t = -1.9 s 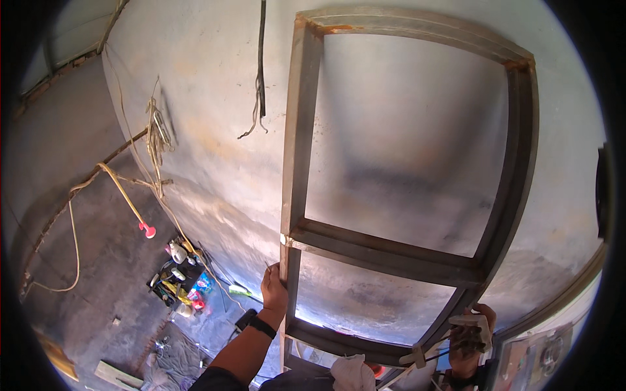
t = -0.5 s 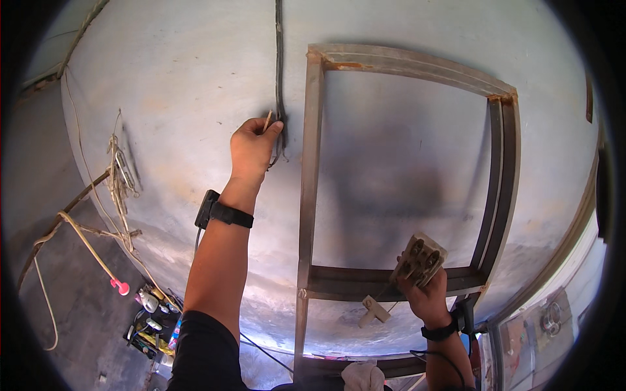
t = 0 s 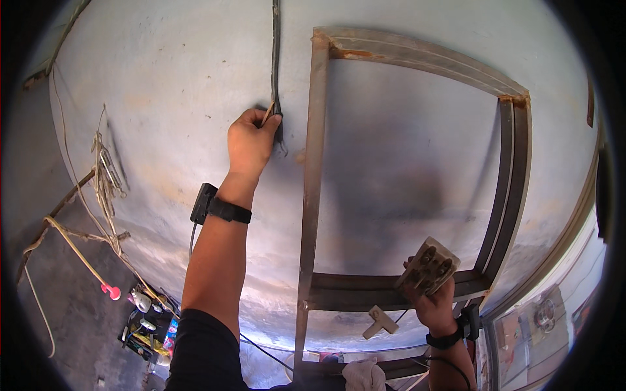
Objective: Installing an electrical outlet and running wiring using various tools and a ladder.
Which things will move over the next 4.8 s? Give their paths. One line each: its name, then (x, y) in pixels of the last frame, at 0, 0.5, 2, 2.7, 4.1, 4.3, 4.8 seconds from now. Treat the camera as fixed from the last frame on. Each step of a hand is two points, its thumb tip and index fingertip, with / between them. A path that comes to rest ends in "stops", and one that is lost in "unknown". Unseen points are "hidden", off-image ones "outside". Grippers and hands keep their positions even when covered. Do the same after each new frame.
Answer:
ceramic knife switch with handle: (428, 269) (428, 268) (268, 250) (203, 160) (268, 126) stops
black electrical cable with stripped ends: (275, 73) (269, 81) (262, 109) (259, 76) (283, 30) (287, 31) (289, 30)
small thin screwdriver: (268, 112) (261, 127) (227, 365) hidden hidden hidden hidden
left hand: (277, 118)/(270, 126) (270, 133)/(260, 137) (252, 356)/(223, 294) (201, 190)/(186, 180) (276, 161)/(261, 147) stops
right hand: (410, 288)/(414, 264) (410, 285)/(410, 267) (267, 278)/(271, 277) (251, 98)/(249, 89) (296, 71)/(294, 72) (296, 72)/(294, 73) (296, 78)/(291, 79)

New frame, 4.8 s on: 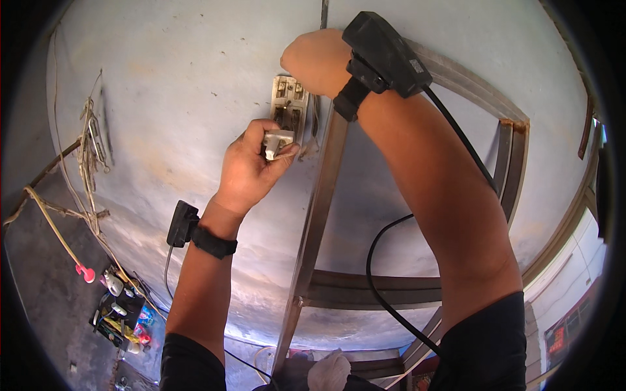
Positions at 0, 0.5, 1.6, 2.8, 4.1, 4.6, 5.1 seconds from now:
black electrical cable with stripped ends: (324, 22) (318, 113) (301, 46) (305, 16) (306, 15) (305, 17) (298, 18)
right hand: (320, 69)/(314, 70) (305, 68)/(296, 67) (318, 28)/(321, 25) (311, 59)/(323, 54) (311, 57)/(313, 45) (318, 77)/(309, 67) (311, 72)/(301, 67)

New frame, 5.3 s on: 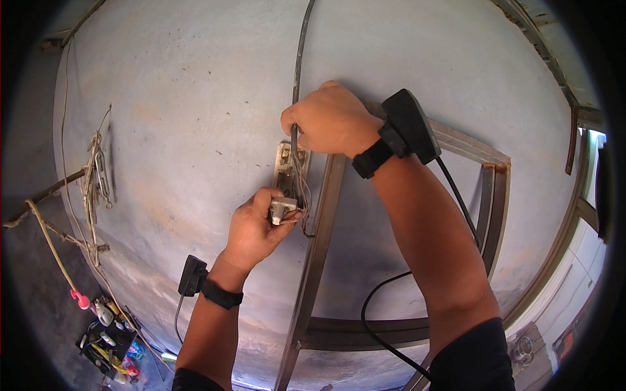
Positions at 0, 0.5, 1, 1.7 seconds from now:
black electrical cable with stripped ends: (296, 86) (290, 87) (284, 88) (301, 87)
right hand: (307, 138)/(298, 133) (302, 158)/(297, 133) (303, 147)/(288, 126) (300, 163)/(288, 137)

